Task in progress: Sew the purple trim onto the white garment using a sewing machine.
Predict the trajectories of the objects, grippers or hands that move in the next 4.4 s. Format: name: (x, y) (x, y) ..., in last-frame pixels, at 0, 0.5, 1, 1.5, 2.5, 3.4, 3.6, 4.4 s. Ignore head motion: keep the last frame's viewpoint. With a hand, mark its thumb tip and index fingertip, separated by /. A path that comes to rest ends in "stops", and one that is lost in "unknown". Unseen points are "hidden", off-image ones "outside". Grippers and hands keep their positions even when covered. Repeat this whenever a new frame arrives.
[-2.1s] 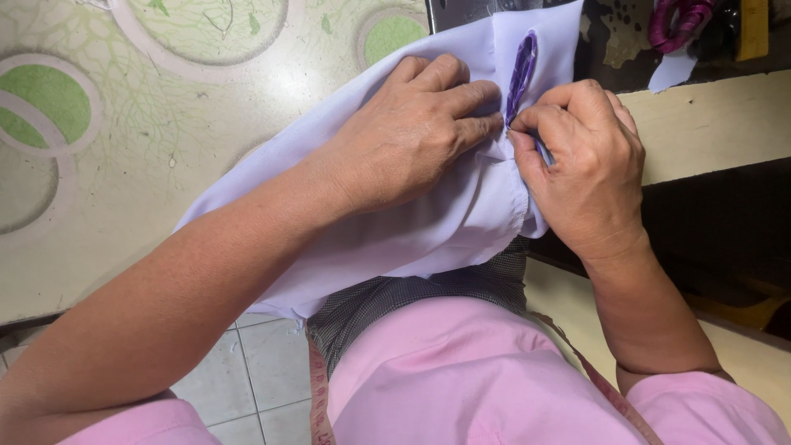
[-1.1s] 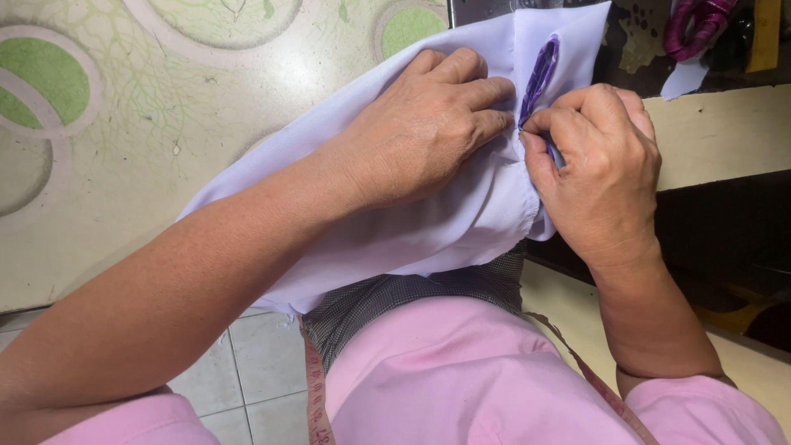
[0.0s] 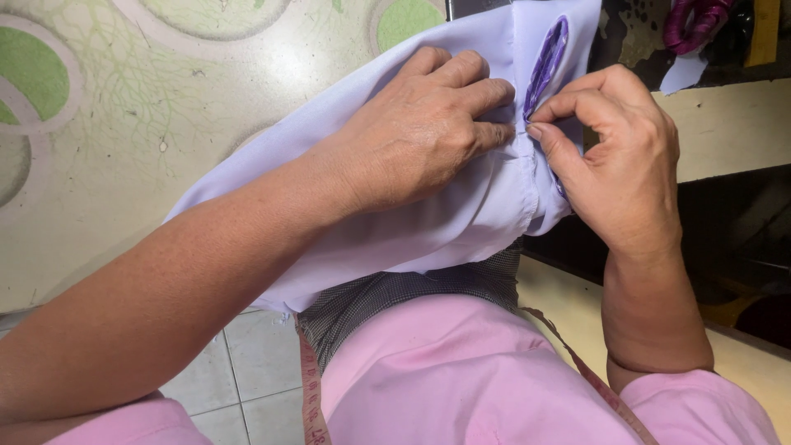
left hand: (483, 147)/(503, 138) (493, 144)/(514, 135) (488, 146)/(515, 134) (491, 144)/(516, 134) (500, 131)/(492, 125) (499, 139)/(515, 123) (492, 143)/(518, 119) (520, 137)/(517, 124)
right hand: (536, 122)/(540, 119) (531, 126)/(534, 122) (535, 117)/(540, 113) (534, 113)/(541, 115) (524, 167)/(521, 138) (553, 186)/(538, 164) (581, 119)/(615, 53) (547, 126)/(584, 124)

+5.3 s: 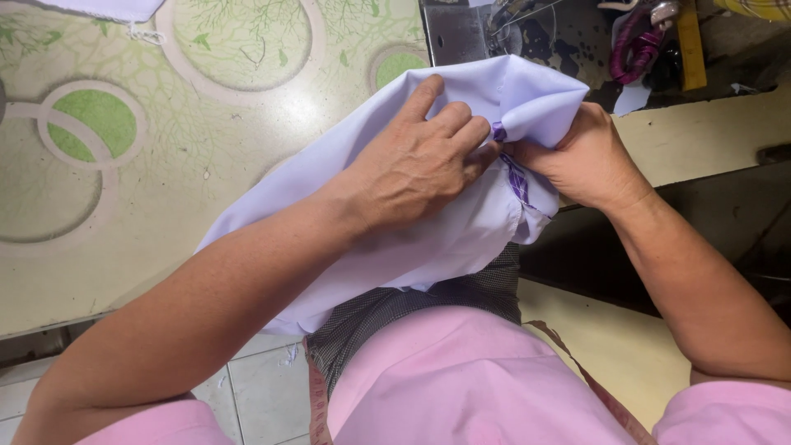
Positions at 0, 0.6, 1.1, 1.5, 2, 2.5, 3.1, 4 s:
white garment with purple trim: (439, 216) (428, 198) (428, 189) (427, 187) (431, 188) (442, 200) (432, 188) (423, 187)
left hand: (500, 150)/(482, 139) (445, 97)/(475, 88) (497, 124)/(512, 14) (503, 91)/(494, 50) (503, 62)/(502, 4) (484, 160)/(477, 160) (477, 167)/(500, 151) (471, 148)/(471, 154)
right hand: (504, 147)/(524, 147) (506, 147)/(498, 113) (497, 146)/(495, 121) (495, 142)/(494, 125) (506, 145)/(499, 123) (504, 153)/(494, 125) (503, 155)/(493, 113) (494, 155)/(485, 115)

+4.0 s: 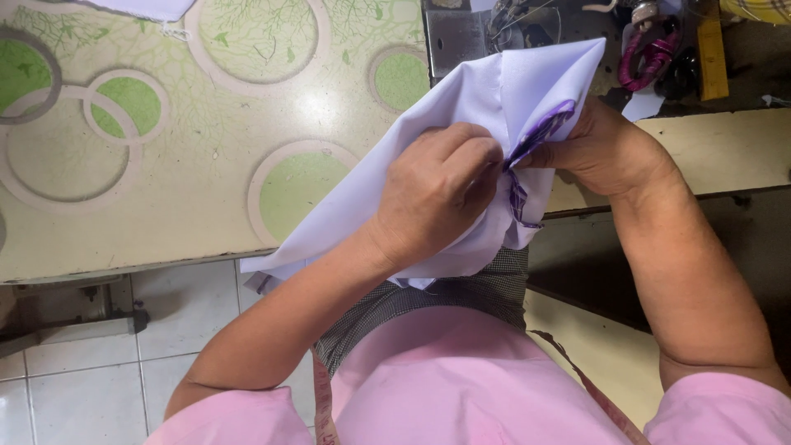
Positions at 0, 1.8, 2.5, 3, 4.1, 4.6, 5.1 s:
white garment with purple trim: (445, 192) (434, 187) (441, 205) stops
left hand: (491, 155)/(491, 161) (469, 422)/(483, 411) (511, 144)/(481, 103) (508, 104)/(480, 103) (493, 100)/(474, 99) (490, 109)/(470, 107) (493, 112)/(452, 77)
right hand: (518, 164)/(512, 125) (500, 147)/(508, 130) (502, 147)/(506, 146) (505, 147)/(506, 141) (514, 159)/(511, 144) (517, 166)/(512, 151) (520, 166)/(517, 152)

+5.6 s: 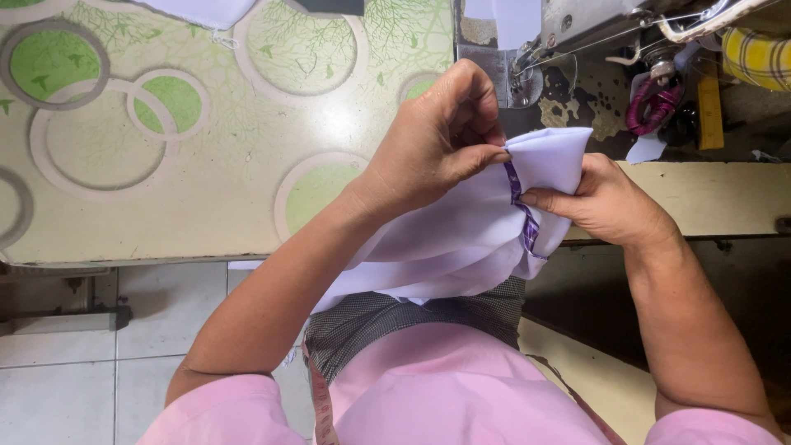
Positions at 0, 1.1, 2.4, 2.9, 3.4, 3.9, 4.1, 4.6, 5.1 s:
left hand: (504, 154)/(480, 120) (505, 147)/(497, 148) (514, 120)/(484, 98) (523, 122)/(491, 104) (520, 128)/(491, 102) unknown

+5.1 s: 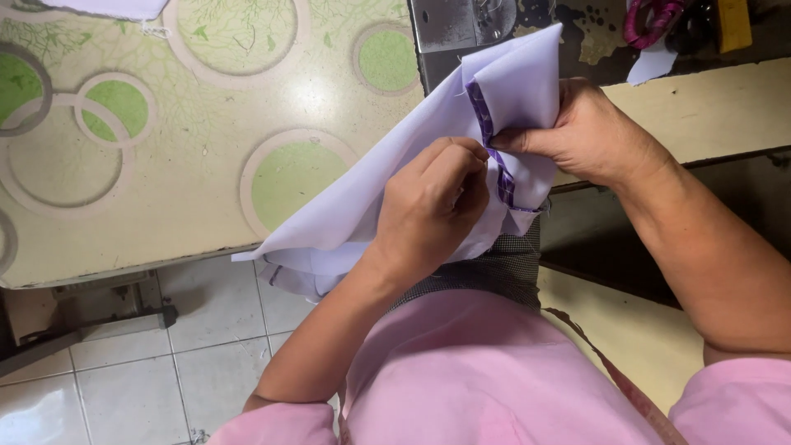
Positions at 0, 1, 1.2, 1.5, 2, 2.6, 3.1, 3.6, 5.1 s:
white garment with purple trim: (433, 173) (432, 173) (432, 173) (431, 175) (430, 176) (434, 176) (435, 182) (441, 191) (421, 217)
left hand: (468, 170)/(471, 179) (467, 165)/(470, 173) (470, 163)/(471, 172) (473, 162)/(477, 167) (475, 160)/(479, 176) (480, 173)/(473, 184) (492, 199)/(477, 197) (494, 205)/(481, 195) (475, 139)/(441, 131)
right hand: (494, 144)/(498, 125) (497, 152)/(507, 139) (495, 152)/(507, 141) (496, 149)/(513, 143) (495, 151)/(510, 142) (518, 158)/(490, 139) (522, 176)/(495, 152) (517, 179)/(497, 164) (537, 164)/(528, 66)

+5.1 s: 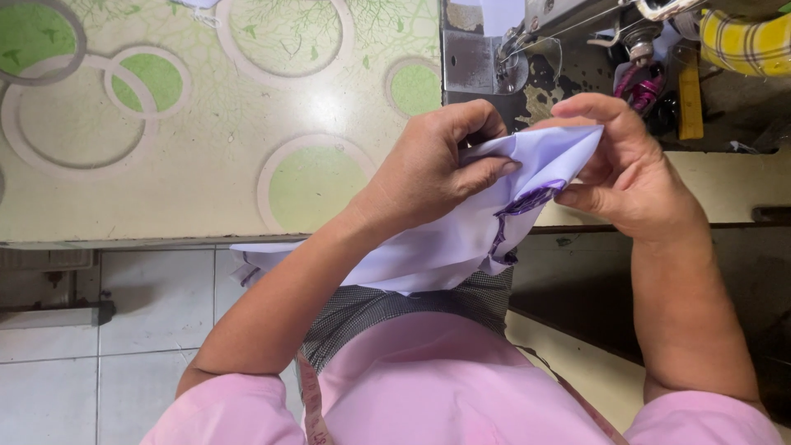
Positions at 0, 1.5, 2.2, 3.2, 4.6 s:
white garment with purple trim: (451, 229) (451, 237) (451, 241) (448, 246) (421, 231)
left hand: (513, 166)/(486, 155) (498, 183)/(493, 182) (505, 188)/(493, 189) (511, 196)/(497, 179) (504, 219)/(501, 209)
right hand: (561, 196)/(564, 115) (543, 176)/(537, 147) (543, 184)/(515, 182) (532, 186)/(510, 178) (541, 175)/(531, 174)

